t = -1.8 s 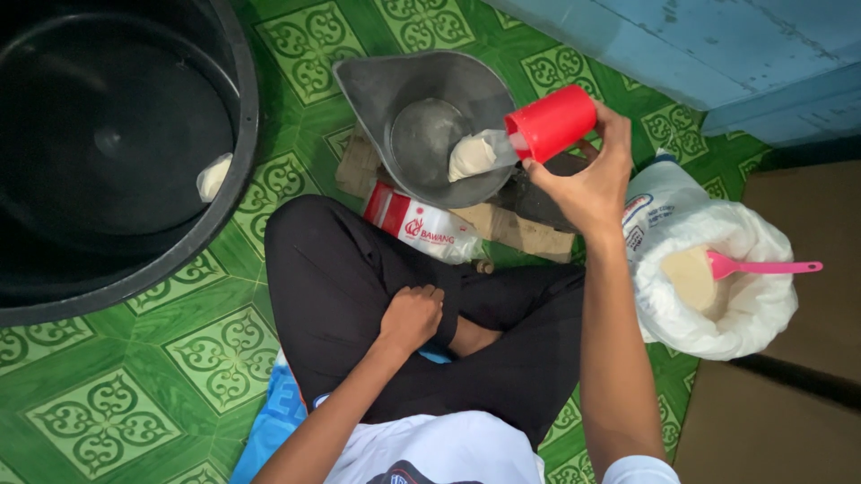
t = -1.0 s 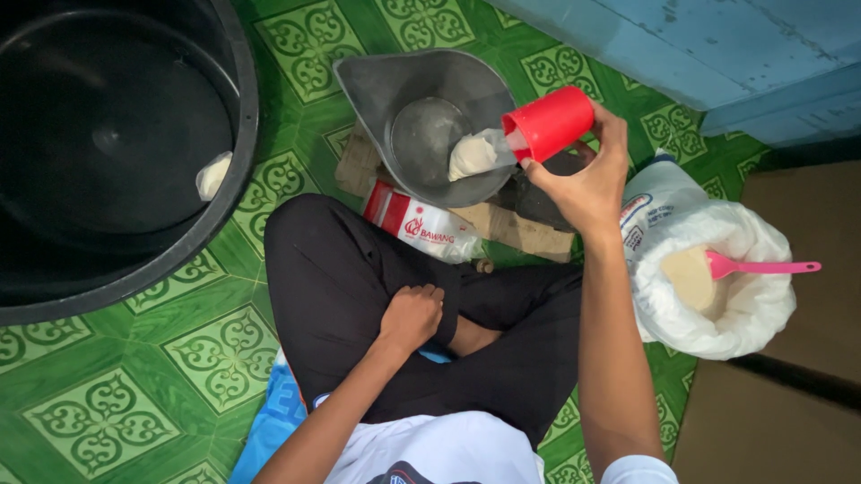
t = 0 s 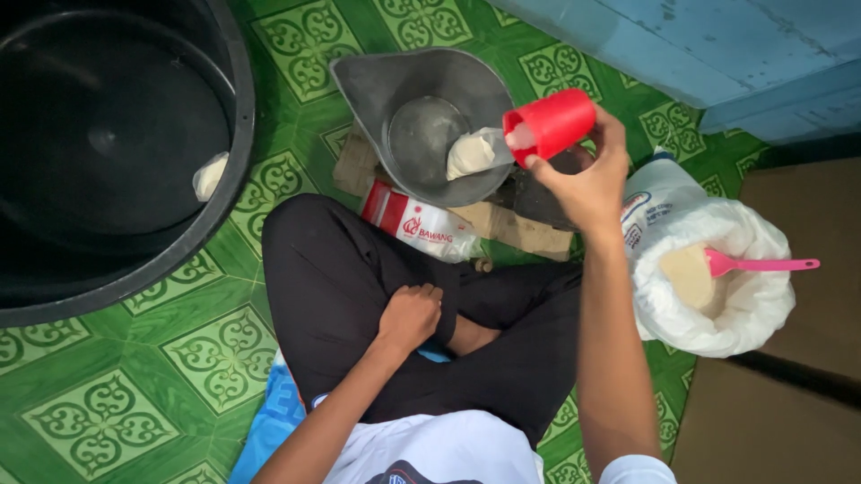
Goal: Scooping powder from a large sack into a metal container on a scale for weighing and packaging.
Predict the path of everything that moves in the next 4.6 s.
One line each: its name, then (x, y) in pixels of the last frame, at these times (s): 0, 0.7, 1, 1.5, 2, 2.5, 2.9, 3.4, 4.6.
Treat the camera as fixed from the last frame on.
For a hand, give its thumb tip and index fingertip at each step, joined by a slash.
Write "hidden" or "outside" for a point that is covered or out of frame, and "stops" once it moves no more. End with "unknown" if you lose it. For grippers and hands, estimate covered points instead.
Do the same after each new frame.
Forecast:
right hand: (526, 166)/(586, 112) (514, 165)/(579, 102) (513, 165)/(577, 101) (514, 165)/(580, 100) (513, 165)/(577, 103) (520, 165)/(585, 109) (544, 157)/(597, 114) (514, 166)/(580, 104) (509, 164)/(576, 101)

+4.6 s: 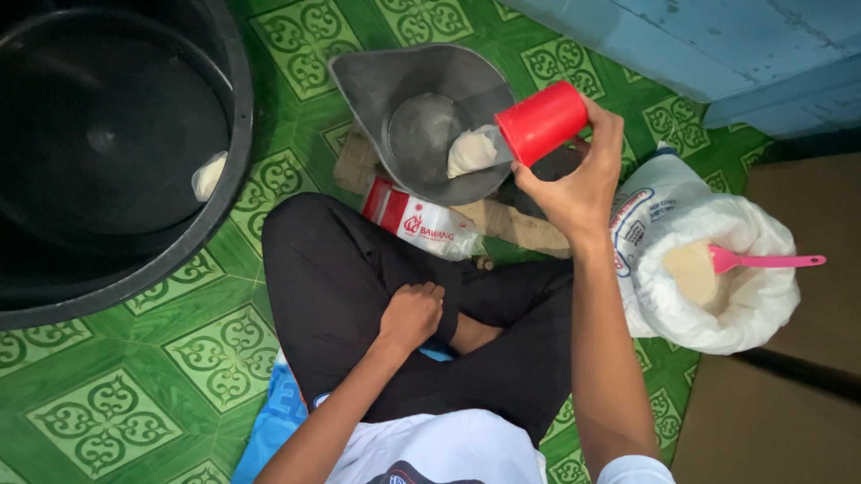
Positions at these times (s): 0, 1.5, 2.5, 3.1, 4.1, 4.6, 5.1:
red plastic cup: (542, 122) (767, 281) (738, 260) (738, 252) stops
small clear plastic bag of powder: (474, 152) (474, 152) (474, 152) (485, 149) (478, 147) (475, 147) (497, 148)
left hand: (439, 302)/(437, 301) (440, 293)/(438, 288) (475, 279)/(468, 281) (505, 145)/(485, 112) (491, 151)/(483, 102) (497, 151)/(480, 100) (513, 123)/(507, 92)
right hand: (510, 162)/(579, 97) (742, 275)/(796, 275) (714, 261)/(738, 249) (517, 142)/(522, 108) (498, 126)/(494, 118) (498, 138)/(507, 131) (541, 104)/(545, 120)

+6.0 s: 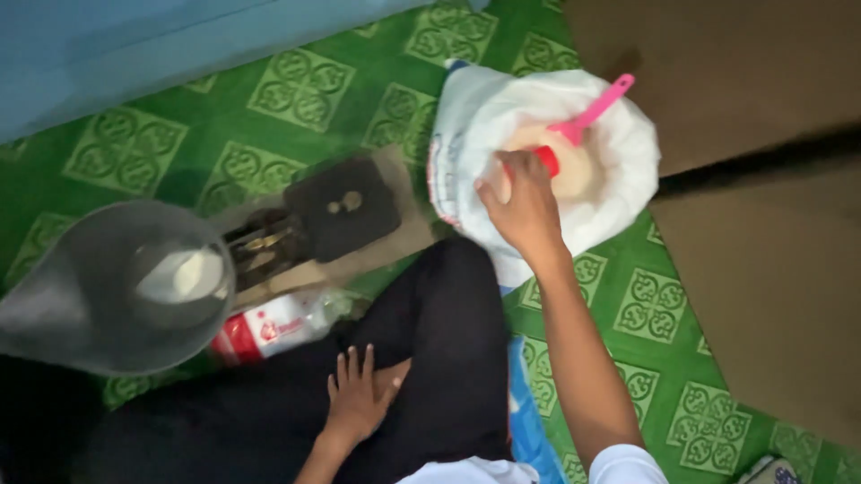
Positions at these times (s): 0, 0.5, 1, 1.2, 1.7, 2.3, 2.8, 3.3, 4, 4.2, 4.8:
red plastic cup: (542, 163) (532, 162) (549, 144) (534, 153) (556, 158) (531, 170) (296, 250) (129, 282) (105, 296) (104, 296) (112, 295)
left hand: (397, 380)/(369, 348) (417, 370)/(366, 348) (417, 371)/(365, 347) (418, 371)/(367, 347) (418, 372)/(368, 348) (396, 386)/(367, 344) (346, 373)/(333, 361) stops
right hand: (481, 184)/(496, 155) (509, 167)/(553, 159) (517, 153)/(568, 133) (511, 169)/(547, 147) (569, 159)/(569, 158) (555, 169)/(548, 156) (303, 256)/(321, 206) (157, 304)/(161, 220) (145, 322)/(133, 237) (143, 324)/(134, 238) (154, 323)/(137, 239)

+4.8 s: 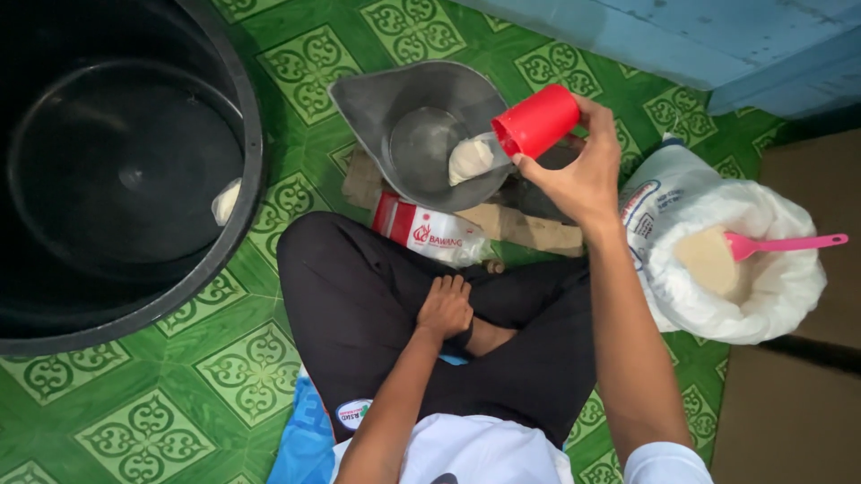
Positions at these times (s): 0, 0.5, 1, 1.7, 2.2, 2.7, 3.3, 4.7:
right hand: (515, 161)/(572, 98) (519, 155)/(569, 97) (519, 155)/(572, 98) (519, 155)/(571, 96) (525, 151)/(575, 95) (511, 158)/(561, 98) (512, 159)/(555, 98) (529, 145)/(575, 95)

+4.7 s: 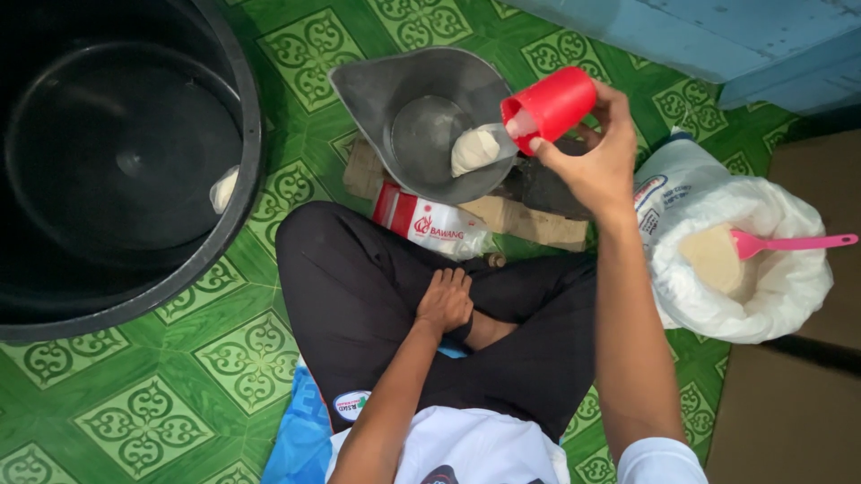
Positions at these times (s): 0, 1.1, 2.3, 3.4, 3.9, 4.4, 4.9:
right hand: (535, 138)/(584, 85) (530, 146)/(580, 85) (531, 139)/(579, 87) (525, 149)/(573, 86) (528, 146)/(576, 86) (520, 147)/(571, 85) (520, 148)/(570, 87)

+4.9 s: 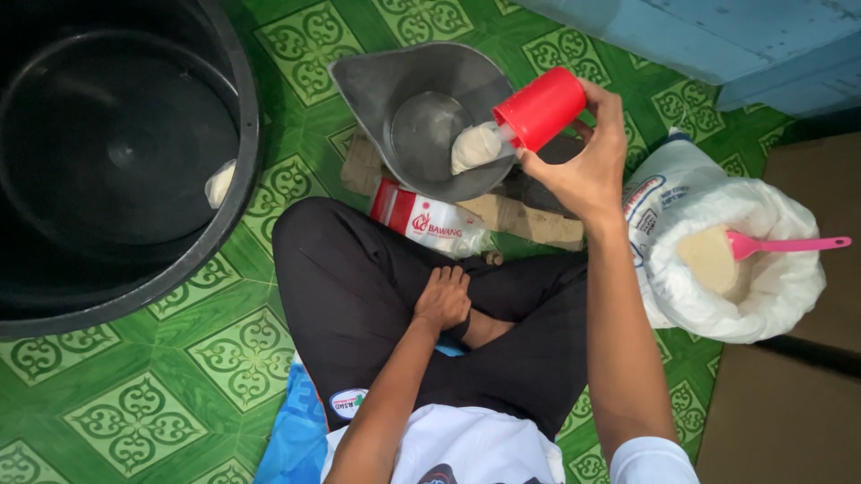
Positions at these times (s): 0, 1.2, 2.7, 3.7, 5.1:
right hand: (524, 146)/(576, 85) (518, 147)/(571, 85) (533, 145)/(585, 88) (542, 139)/(590, 98) (515, 151)/(567, 89)

